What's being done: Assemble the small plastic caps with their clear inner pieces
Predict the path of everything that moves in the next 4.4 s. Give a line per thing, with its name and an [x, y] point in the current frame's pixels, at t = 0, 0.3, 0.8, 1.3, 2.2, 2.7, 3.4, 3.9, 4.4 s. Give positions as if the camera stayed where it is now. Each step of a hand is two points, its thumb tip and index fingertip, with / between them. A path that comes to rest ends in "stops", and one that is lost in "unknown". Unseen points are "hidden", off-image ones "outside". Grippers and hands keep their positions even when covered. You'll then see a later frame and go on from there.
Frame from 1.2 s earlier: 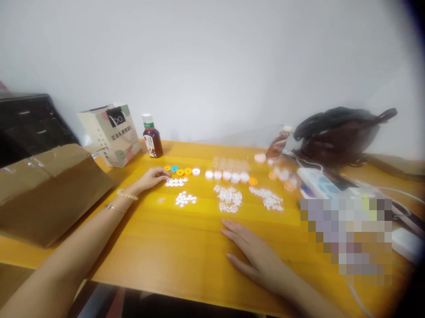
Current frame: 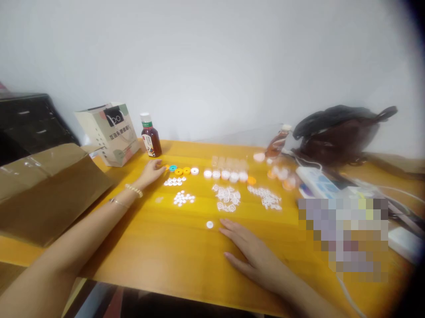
orange plastic disc cap: [167, 168] [165, 167] [210, 220] stops
left hand: [167, 167]/[163, 163] [167, 169]/[163, 166] [212, 231]/[216, 217] [208, 229]/[213, 217] [161, 198]/[161, 199] [162, 196]/[160, 199] [163, 198]/[164, 198] [209, 213]/[208, 215] [210, 217]/[211, 214]
right hand: [229, 253]/[220, 231] [229, 254]/[219, 231] [229, 253]/[219, 231] [227, 249]/[219, 231] [220, 220]/[216, 219] [219, 221]/[215, 221] [219, 221]/[215, 222] [214, 215]/[214, 218] [214, 216]/[214, 219]

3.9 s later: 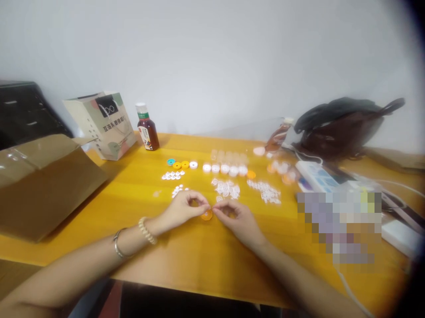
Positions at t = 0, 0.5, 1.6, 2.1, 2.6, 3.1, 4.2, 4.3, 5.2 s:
left hand: [209, 208]/[208, 209] [210, 211]/[211, 208] [207, 214]/[208, 214] [207, 214]/[207, 215] [201, 220]/[210, 213] [199, 222]/[210, 213] [196, 216]/[204, 209] [191, 200]/[197, 196] [200, 210]/[205, 208]
right hand: [214, 209]/[213, 212] [214, 210]/[214, 213] [211, 220]/[210, 211] [211, 219]/[210, 212] [213, 217]/[210, 211] [212, 217]/[208, 214] [211, 219]/[207, 218] [211, 219]/[207, 218] [207, 220]/[207, 204]

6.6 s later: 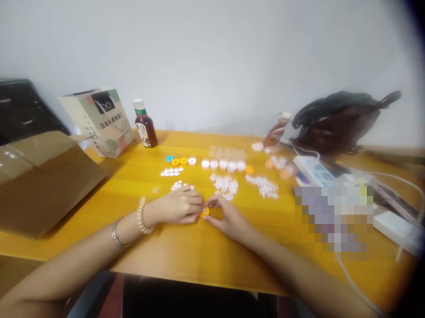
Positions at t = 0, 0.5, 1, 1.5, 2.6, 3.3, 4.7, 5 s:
orange plastic disc cap: [205, 212] [205, 210] [205, 210] [205, 210] [207, 210] [207, 210] [207, 205] [207, 204]
tiny white gear: [204, 210] [205, 207] [205, 208] [205, 207] hidden [207, 207] [207, 201] [208, 200]
tiny white gear: hidden hidden hidden [181, 183] hidden [205, 212] [207, 208] [207, 207]
left hand: [199, 214]/[198, 213] [192, 196]/[200, 193] [176, 185]/[181, 186] [179, 188]/[181, 188] [203, 212]/[202, 212] [199, 212]/[203, 211] [204, 203]/[205, 198] [205, 201]/[205, 196]
right hand: [206, 216]/[207, 206] [207, 214]/[208, 206] [206, 217]/[208, 204] [208, 217]/[207, 204] [208, 215]/[205, 204] [208, 215]/[206, 203] [210, 212]/[208, 199] [209, 212]/[208, 197]

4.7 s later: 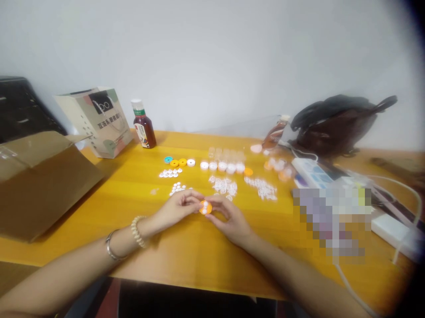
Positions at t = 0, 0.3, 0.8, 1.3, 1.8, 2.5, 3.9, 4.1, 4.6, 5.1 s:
white plastic cap: [205, 165] [205, 165] [205, 165] [205, 165] [199, 183] [203, 198] [206, 209] [205, 208] [204, 215] [206, 220]
left hand: [202, 206]/[204, 200] [203, 204]/[204, 198] [203, 203]/[203, 197] [208, 168]/[210, 165] [196, 186]/[203, 178] [200, 203]/[206, 191] [204, 215]/[212, 203] [205, 218]/[214, 204] [205, 223]/[213, 213] [205, 230]/[215, 212]

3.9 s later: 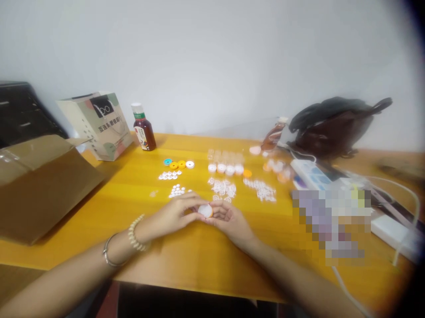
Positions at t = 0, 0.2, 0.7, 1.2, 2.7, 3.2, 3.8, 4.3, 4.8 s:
white plastic cap: [205, 210] [204, 210] [202, 217] [205, 222] [203, 232] stops
clear plastic inner piece: hidden hidden hidden hidden hidden [206, 193] [202, 197] [204, 203] [205, 203]
left hand: [203, 216]/[211, 205] [204, 219]/[212, 205] [204, 224]/[212, 214] [204, 232]/[214, 214] [214, 208]/[212, 206] [205, 195]/[213, 188] [204, 199]/[209, 193] [205, 204]/[210, 199] [202, 204]/[211, 197]

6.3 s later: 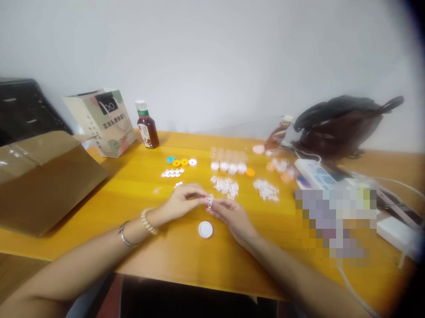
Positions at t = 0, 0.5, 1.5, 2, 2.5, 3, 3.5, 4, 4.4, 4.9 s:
small clear plastic piece: hidden hidden hidden hidden hidden hidden [216, 180] [214, 174] [201, 189] [203, 188]
left hand: [208, 200]/[210, 199] [208, 197]/[210, 195] [210, 201]/[211, 197] [207, 197]/[209, 195] [205, 227]/[205, 213] [207, 232]/[208, 215] [213, 177]/[217, 177] [213, 173]/[215, 172] [201, 187]/[206, 185] [202, 188]/[203, 186]
right hand: [212, 203]/[210, 201] [211, 204]/[209, 201] [210, 206]/[210, 208] [212, 204]/[209, 204] [214, 202]/[215, 194] [216, 200]/[216, 201] stops

